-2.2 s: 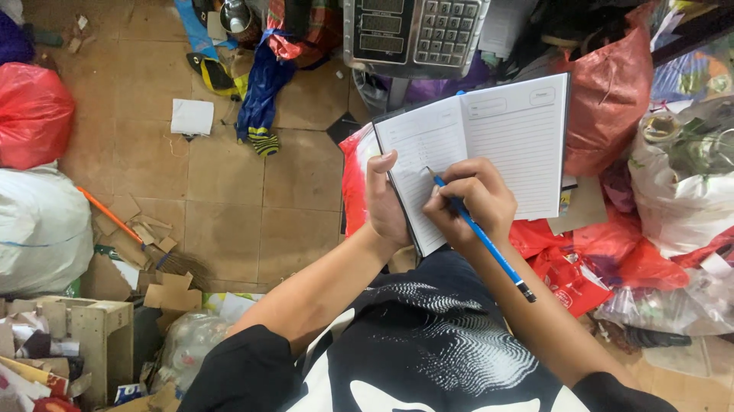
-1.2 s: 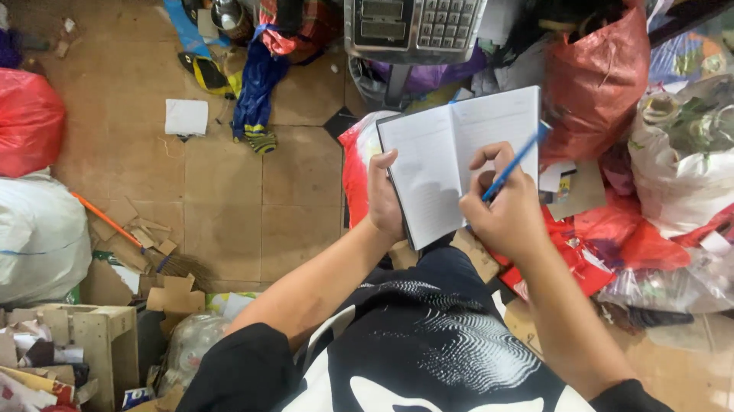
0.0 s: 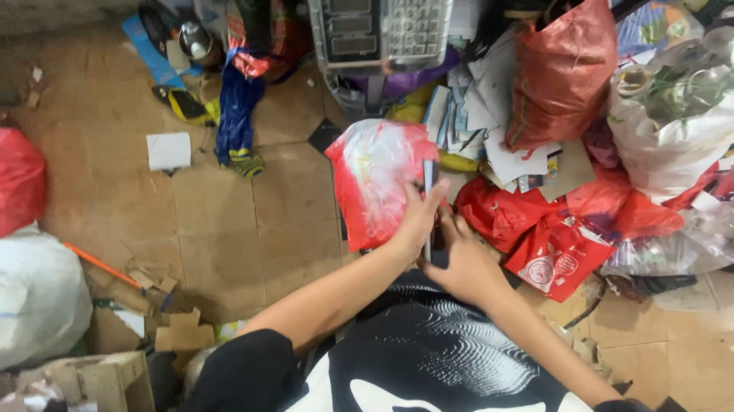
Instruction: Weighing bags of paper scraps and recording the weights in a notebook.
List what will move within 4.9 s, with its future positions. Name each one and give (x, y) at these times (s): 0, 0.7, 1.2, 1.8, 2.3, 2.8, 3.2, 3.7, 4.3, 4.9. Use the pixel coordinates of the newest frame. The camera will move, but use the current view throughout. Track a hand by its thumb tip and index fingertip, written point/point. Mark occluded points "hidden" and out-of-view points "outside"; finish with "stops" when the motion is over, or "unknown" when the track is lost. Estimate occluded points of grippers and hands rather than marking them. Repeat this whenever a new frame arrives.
black-covered lined notebook: (434, 212) (494, 187) (617, 24) outside hidden hidden hidden hidden hidden hidden
translucent red plastic bag of white paper: (378, 181) (378, 181) (378, 181) (378, 181) (378, 181) (359, 168) (360, 166) (349, 168) (345, 161) (346, 168)
left hand: (435, 185)/(422, 179) (508, 221)/(480, 180) (599, 185)/(594, 136) (560, 191)/(557, 167) (447, 210)/(444, 201) (328, 181)/(314, 170) (306, 163)/(303, 166) (290, 157)/(300, 164) (289, 158)/(297, 166) (294, 171)/(294, 171)
right hand: (419, 266)/(440, 203) (483, 244)/(494, 222) (601, 71)/(612, 51) outside (495, 229)/(497, 222) (454, 192)/(455, 193) (409, 173)/(405, 174) (401, 178)/(391, 181) (407, 143)/(384, 148) (411, 163)/(385, 171)

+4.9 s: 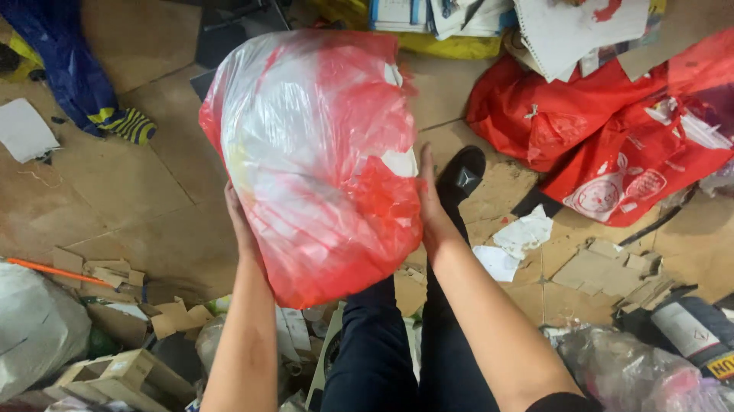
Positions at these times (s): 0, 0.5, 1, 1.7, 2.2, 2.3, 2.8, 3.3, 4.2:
translucent red plastic bag of white paper: (315, 166) (454, 174) (634, 191) (699, 79) (680, 111) stops
left hand: (230, 190)/(239, 175) (351, 164)/(371, 157) (534, 135)/(529, 118) (599, 123)/(590, 98) (481, 203)/(478, 188) (461, 208)/(459, 197) (427, 178)/(439, 157) (331, 296)/(340, 272) (297, 363)/(297, 336)
right hand: (433, 146)/(388, 153) (590, 225)/(516, 199) outside/(703, 246) (677, 147)/(648, 144) (504, 222)/(503, 214) (492, 216)/(486, 212) (455, 198)/(442, 157) (510, 317)/(517, 294) outside/(546, 383)

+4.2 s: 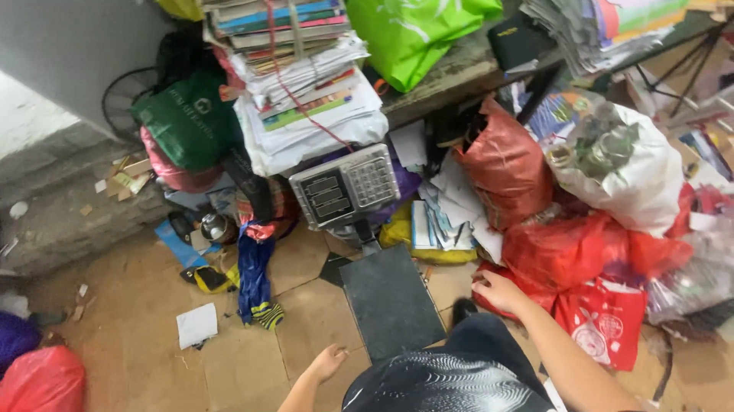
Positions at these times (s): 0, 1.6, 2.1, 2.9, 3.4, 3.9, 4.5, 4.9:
tied paper bundle with a map cover: (608, 25) outside outside (654, 125) (493, 206) (384, 256) (361, 249) (350, 237)
right hand: (475, 287)/(475, 279) outside outside (666, 99)/(663, 106) (514, 205)/(523, 206) (391, 248)/(400, 248) (362, 261)/(365, 259) (363, 260)/(355, 240)

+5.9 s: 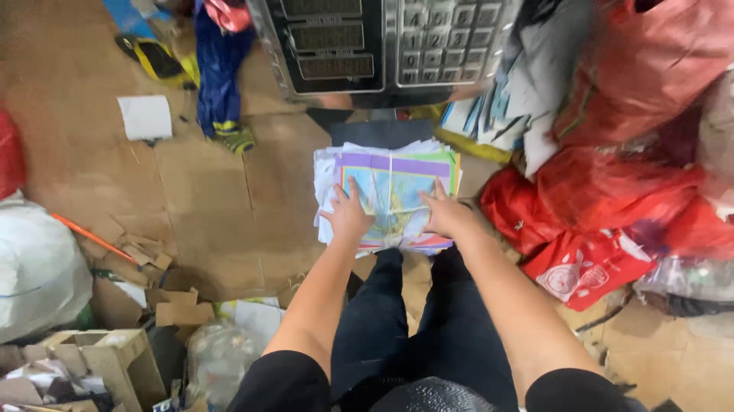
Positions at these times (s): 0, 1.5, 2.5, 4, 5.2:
black-covered lined notebook: hidden hidden hidden outside (561, 291)
tied paper bundle with a map cover: (390, 197) outside stops
left hand: (379, 224)/(348, 174) (321, 318)/(315, 298) (322, 300)/(318, 281) (676, 190)/(685, 157) (470, 267)/(445, 146)
right hand: (428, 232)/(421, 189) (390, 242)/(397, 200) (416, 234)/(427, 198) outside (522, 324)/(514, 274)

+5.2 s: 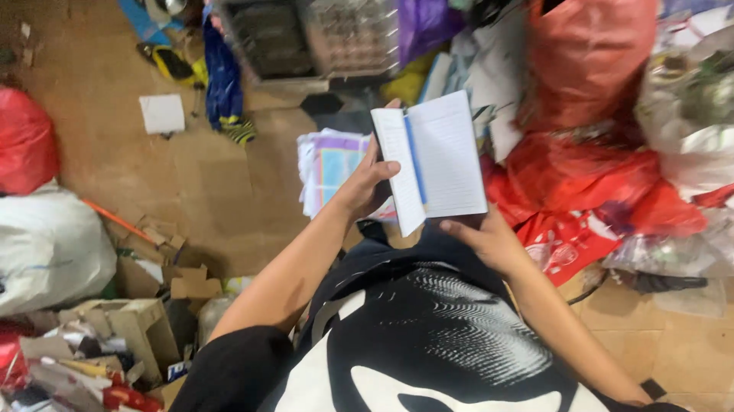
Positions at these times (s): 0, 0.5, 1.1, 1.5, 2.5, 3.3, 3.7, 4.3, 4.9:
black-covered lined notebook: (429, 162) (374, 163) (387, 160) (394, 164) (432, 174) (429, 167) (434, 172) (427, 174) (427, 177)
blue pencil: (414, 158) (373, 160) (371, 144) (384, 148) (414, 231) (419, 235) (415, 243) (403, 242) (404, 247)
left hand: (396, 169)/(393, 107) (325, 173)/(356, 139) (334, 171)/(370, 157) (340, 167)/(378, 155) (358, 162)/(399, 160) (348, 159)/(395, 151) (350, 162)/(395, 153) (345, 162)/(391, 154) (345, 164)/(389, 153)
right hand: (444, 227)/(443, 199) (381, 214)/(383, 199) (374, 194)/(372, 165) (385, 197)/(389, 159) (374, 206)/(378, 197) (370, 200)/(379, 199) (370, 201)/(378, 201) (362, 202)/(370, 202) (361, 205)/(368, 205)

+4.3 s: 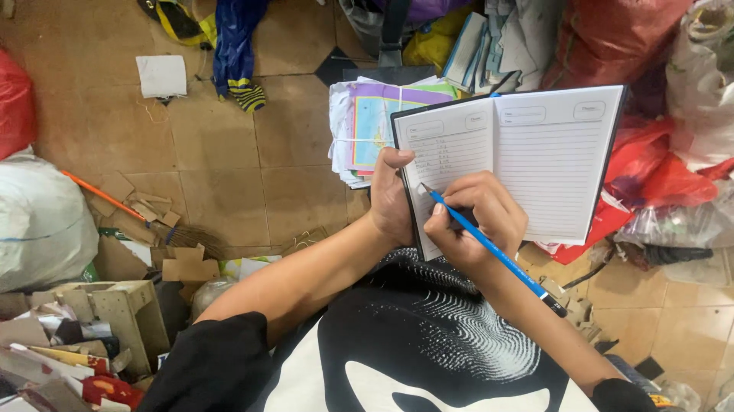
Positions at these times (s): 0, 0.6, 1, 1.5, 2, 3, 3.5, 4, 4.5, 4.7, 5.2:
black-covered lined notebook: (501, 168) (501, 171) (502, 170) (503, 170) (499, 170) (483, 166) (482, 160) stops
blue pencil: (493, 248) (495, 254) (496, 253) (495, 254) (495, 252) (509, 249) (491, 252) stops
left hand: (404, 154)/(456, 145) (403, 156)/(453, 144) (401, 156)/(451, 144) (402, 155)/(454, 145) (402, 154)/(453, 144) (395, 157)/(448, 144) (388, 153)/(447, 142) stops
right hand: (439, 201)/(451, 202) (438, 204)/(451, 206) (436, 205)/(450, 206) (439, 203)/(455, 206) (440, 200)/(455, 204) (461, 201)/(471, 198) (441, 207)/(454, 209) (437, 207)/(452, 208) (441, 204)/(456, 207) stops

